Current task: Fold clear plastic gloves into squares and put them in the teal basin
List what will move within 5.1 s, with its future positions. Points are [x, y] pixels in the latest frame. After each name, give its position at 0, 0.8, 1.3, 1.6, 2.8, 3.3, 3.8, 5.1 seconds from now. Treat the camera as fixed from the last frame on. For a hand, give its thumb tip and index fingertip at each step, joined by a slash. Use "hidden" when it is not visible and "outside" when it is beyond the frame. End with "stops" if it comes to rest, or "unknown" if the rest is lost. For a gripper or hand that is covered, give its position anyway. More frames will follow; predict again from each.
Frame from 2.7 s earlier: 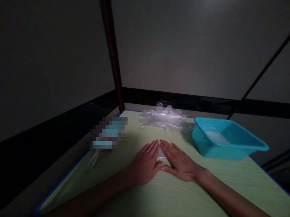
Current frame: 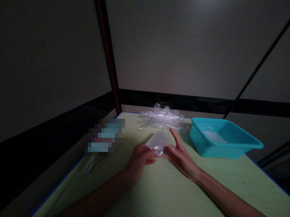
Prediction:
folded clear plastic glove: [158, 144] [160, 144] [182, 133] [218, 122] [209, 141] [208, 143] [209, 142] [219, 142]
left hand: [157, 150]/[156, 147] [164, 155]/[162, 150] [163, 131]/[165, 135] [189, 129]/[187, 133] [191, 135]/[192, 136] unknown
right hand: [171, 147]/[170, 130] [167, 149]/[165, 139] [189, 135]/[184, 126] [224, 122]/[213, 118] [216, 142]/[213, 146] [219, 148]/[205, 144] [222, 145]/[205, 142] [195, 148]/[187, 151]

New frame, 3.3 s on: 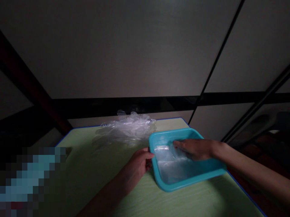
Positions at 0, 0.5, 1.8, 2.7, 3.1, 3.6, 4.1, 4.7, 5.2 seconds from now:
folded clear plastic glove: [179, 153] [178, 152] [188, 150] stops
clear plastic glove: hidden hidden hidden [125, 129] [121, 130] [113, 136] [107, 174] [106, 196] [114, 201]
right hand: [188, 155]/[176, 152] [191, 151]/[176, 152] [156, 181]/[148, 185] [130, 131]/[134, 128] [129, 123]/[130, 123] [122, 128]/[124, 131] [119, 161]/[120, 165] [121, 184]/[125, 163] [130, 172]/[137, 175]

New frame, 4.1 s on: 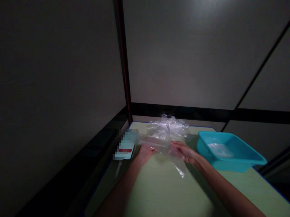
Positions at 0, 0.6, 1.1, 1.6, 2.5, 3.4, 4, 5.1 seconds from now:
clear plastic glove: [162, 149] [163, 161] [167, 166] [172, 165] [172, 169] [174, 168] [168, 166] [167, 172]
left hand: [151, 137]/[156, 140] [154, 139]/[161, 143] [157, 143]/[165, 144] [155, 139]/[158, 142] [163, 152]/[167, 148] [173, 166]/[173, 162] [153, 143]/[156, 140] [162, 156]/[158, 144]
right hand: [170, 143]/[171, 145] [173, 157]/[172, 147] [177, 151]/[180, 156] [185, 152]/[182, 142] [173, 177]/[169, 155] [181, 159]/[174, 155] [173, 170]/[167, 158] [171, 169]/[172, 150]

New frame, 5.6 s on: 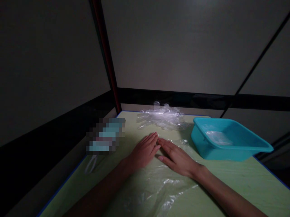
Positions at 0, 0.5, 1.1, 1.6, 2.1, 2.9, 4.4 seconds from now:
clear plastic glove: [158, 169] [156, 171] [160, 170] [158, 166] [160, 167] [158, 164] [162, 164]
left hand: [159, 148]/[159, 137] [159, 150]/[157, 137] [158, 149]/[157, 137] [155, 143]/[156, 130] [161, 151]/[162, 140] [161, 147]/[162, 136] [154, 202]/[164, 173]
right hand: [159, 160]/[156, 142] [161, 161]/[161, 142] [174, 159]/[174, 141] [172, 153]/[174, 137] [167, 165]/[165, 145] [169, 163]/[170, 142] [175, 177]/[177, 179]

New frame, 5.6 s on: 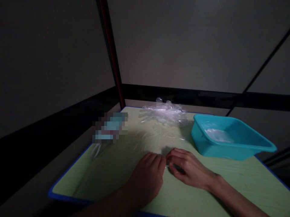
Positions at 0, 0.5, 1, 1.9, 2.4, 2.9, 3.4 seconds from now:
clear plastic glove: [159, 151] [158, 150] [157, 164] [158, 159] [158, 155] [163, 159] [159, 155]
left hand: [160, 173]/[167, 164] [143, 161]/[149, 162] [142, 182]/[143, 186] [146, 130]/[146, 134] [141, 124]/[144, 123] [166, 153]/[171, 149] [140, 131]/[143, 123]
right hand: [172, 167]/[170, 170] [173, 169]/[171, 165] [183, 165]/[183, 173] [180, 141]/[179, 129] [170, 150]/[171, 136] [167, 153]/[168, 138] [168, 151]/[170, 137]

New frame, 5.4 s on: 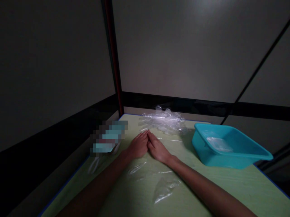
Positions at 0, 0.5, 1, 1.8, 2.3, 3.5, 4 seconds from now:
clear plastic glove: [154, 165] [155, 163] [156, 161] [157, 163] [163, 163] [158, 161] [158, 159]
left hand: [149, 143]/[152, 135] [150, 142]/[151, 134] [146, 134]/[147, 128] [164, 179]/[166, 158] [165, 185]/[165, 162] [161, 180]/[165, 165] [161, 178]/[166, 162]
right hand: [149, 142]/[146, 132] [161, 150]/[163, 138] [169, 149]/[171, 138] [153, 174]/[150, 154] [178, 169]/[173, 150] [170, 188]/[170, 190] [170, 184]/[170, 182]

